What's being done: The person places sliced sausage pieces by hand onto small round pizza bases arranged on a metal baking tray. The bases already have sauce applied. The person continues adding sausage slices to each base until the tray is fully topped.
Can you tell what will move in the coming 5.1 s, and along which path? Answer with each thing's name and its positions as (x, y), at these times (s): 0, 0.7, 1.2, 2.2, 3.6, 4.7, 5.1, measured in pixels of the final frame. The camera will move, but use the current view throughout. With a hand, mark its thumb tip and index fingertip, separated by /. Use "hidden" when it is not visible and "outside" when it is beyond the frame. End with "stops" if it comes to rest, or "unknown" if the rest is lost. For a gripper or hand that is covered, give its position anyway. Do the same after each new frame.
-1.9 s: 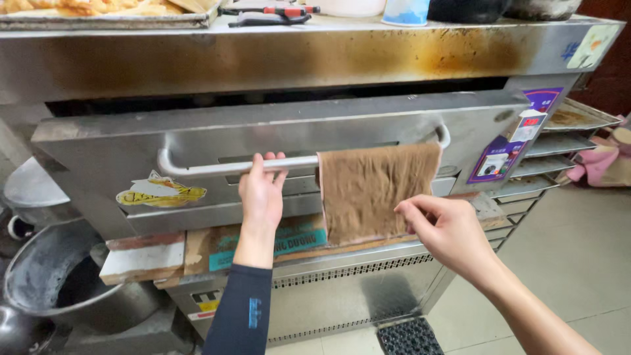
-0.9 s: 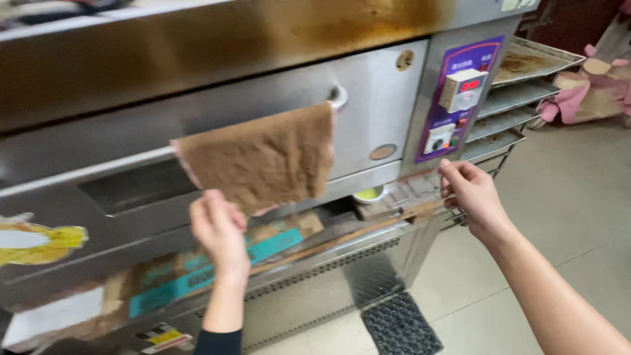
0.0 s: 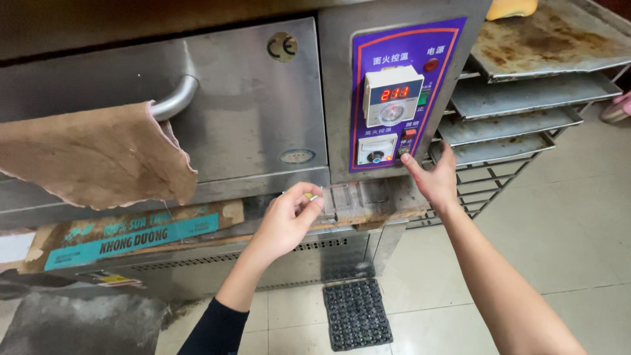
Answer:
left hand: (322, 201)/(319, 195) (381, 255)/(383, 249) outside unknown
right hand: (404, 158)/(445, 142) (502, 223)/(509, 230) outside unknown

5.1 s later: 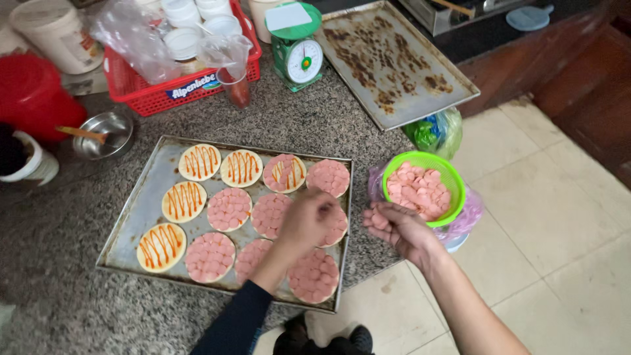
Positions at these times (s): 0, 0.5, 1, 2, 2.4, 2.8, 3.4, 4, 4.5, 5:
handful of pink sausage slices: (378, 220) (364, 208) (361, 195) (316, 183) (299, 189) (319, 193) (312, 187) (293, 178) (303, 186) (302, 183)
left hand: (336, 210)/(334, 207) (293, 173)/(290, 172) (319, 160)/(318, 160) (305, 165)/(307, 157) (285, 177)/(282, 174) (262, 157)/(254, 165) (270, 159)/(265, 161) (273, 163)/(273, 161) (253, 160)/(248, 164) (265, 167)/(263, 167)
right hand: (385, 208)/(374, 207) (371, 197)/(363, 194) (362, 187)/(356, 190) (322, 175)/(313, 173) (301, 190)/(297, 186) (319, 188)/(315, 188) (310, 185)/(309, 183) (297, 177)/(295, 172) (302, 183)/(302, 180) (304, 180)/(300, 177)

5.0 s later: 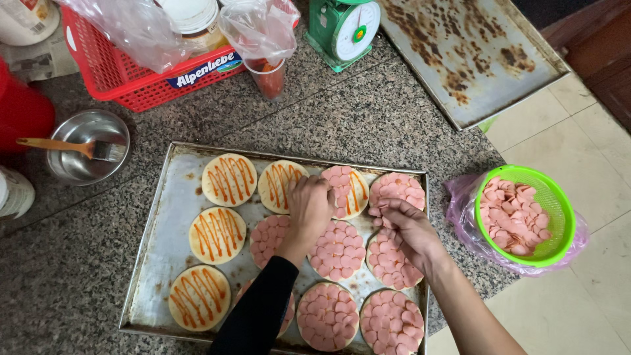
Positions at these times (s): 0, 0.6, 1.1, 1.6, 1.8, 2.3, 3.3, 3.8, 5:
handful of pink sausage slices: (383, 212) (371, 211) (367, 220) (375, 219) (374, 220) (355, 221) (373, 211) (366, 208) (375, 213)
left hand: (331, 190)/(327, 188) (351, 192)/(343, 193) (318, 196)/(313, 197) (333, 202)/(328, 204) (335, 199)/(329, 198) (350, 210)/(343, 204) (326, 183)/(321, 183) (363, 206)/(366, 196) (324, 193)/(318, 196)
right hand: (385, 209)/(378, 204) (372, 210)/(367, 201) (372, 217)/(363, 209) (379, 221)/(373, 208) (376, 219)/(372, 211) (356, 214)/(349, 207) (378, 211)/(373, 202) (376, 208)/(365, 199) (382, 213)/(376, 204)

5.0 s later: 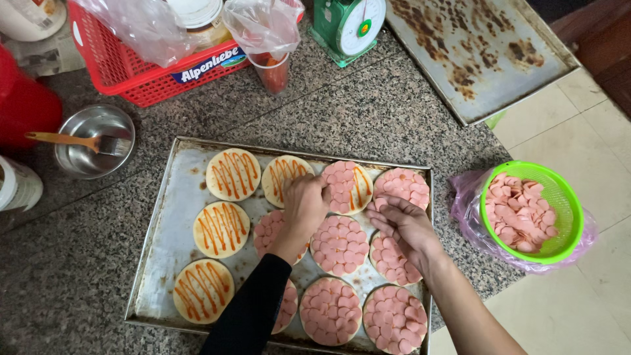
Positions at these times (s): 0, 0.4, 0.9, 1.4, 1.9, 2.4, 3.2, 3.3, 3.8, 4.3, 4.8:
handful of pink sausage slices: (380, 207) (375, 206) (385, 210) (405, 205) (406, 198) (401, 197) (400, 201) (401, 201) (408, 203) (392, 198) (401, 204)
left hand: (329, 188)/(322, 190) (333, 183)/(326, 186) (382, 209)/(379, 205) (358, 175)/(351, 178) (366, 163)/(356, 165) (366, 162)/(354, 163) (352, 173)/(347, 172) (358, 172)/(355, 171) (372, 173)/(365, 173) (386, 192)/(385, 186) (360, 181)/(359, 181)
right hand: (387, 207)/(381, 198) (384, 206)/(375, 201) (399, 203)/(384, 201) (414, 203)/(406, 200) (417, 196)/(409, 192) (411, 197)/(403, 192) (404, 198)/(397, 193) (407, 198)/(401, 194) (419, 199)/(412, 197) (408, 197)/(393, 190) (414, 200)/(399, 199)

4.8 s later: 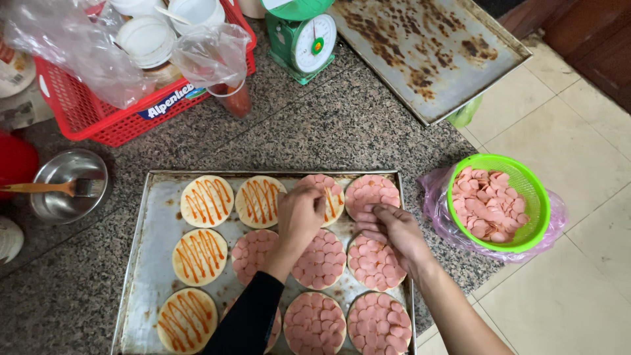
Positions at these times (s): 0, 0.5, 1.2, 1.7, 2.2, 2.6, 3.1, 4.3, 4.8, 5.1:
handful of pink sausage slices: hidden hidden hidden hidden (484, 200) (490, 198) (448, 226) (374, 228) (368, 223) (356, 223)
left hand: (324, 198)/(322, 198) (336, 197)/(330, 195) (353, 195)/(347, 194) (446, 234)/(439, 226) (463, 241)/(457, 234) (456, 244)/(449, 236) (450, 234)/(448, 219) (336, 209)/(330, 209) (327, 207)/(320, 202) (332, 209)/(326, 213)
right hand: (379, 208)/(366, 209) (380, 210)/(367, 210) (453, 229)/(440, 226) (517, 215)/(514, 206) (470, 206)/(482, 199) (494, 192)/(495, 190) (462, 229)/(443, 211) (381, 228)/(372, 220) (374, 223)/(365, 214) (362, 225)/(354, 215)

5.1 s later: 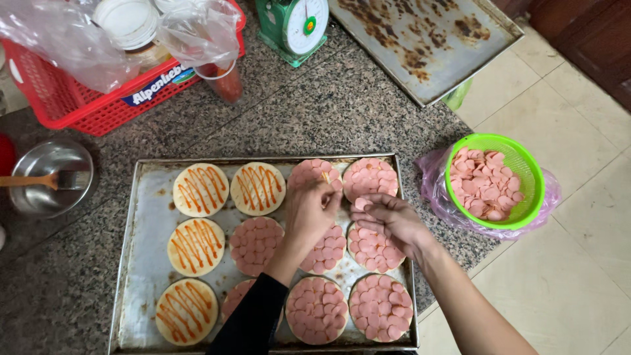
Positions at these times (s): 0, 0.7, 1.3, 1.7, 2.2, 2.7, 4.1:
handful of pink sausage slices: (363, 206) (361, 209) (362, 210) (354, 210) (365, 194) (372, 194) hidden
left hand: (340, 192)/(333, 196) (316, 199)/(315, 197) (326, 198)/(319, 198) (349, 204)/(340, 201) (324, 170)/(325, 168) (326, 167)/(322, 166) (325, 179)/(322, 176)
right hand: (369, 208)/(361, 198) (367, 207)/(360, 199) (368, 210)/(360, 203) (358, 203)/(346, 201) (370, 195)/(365, 184) (375, 192)/(368, 192) (382, 193)/(371, 195)

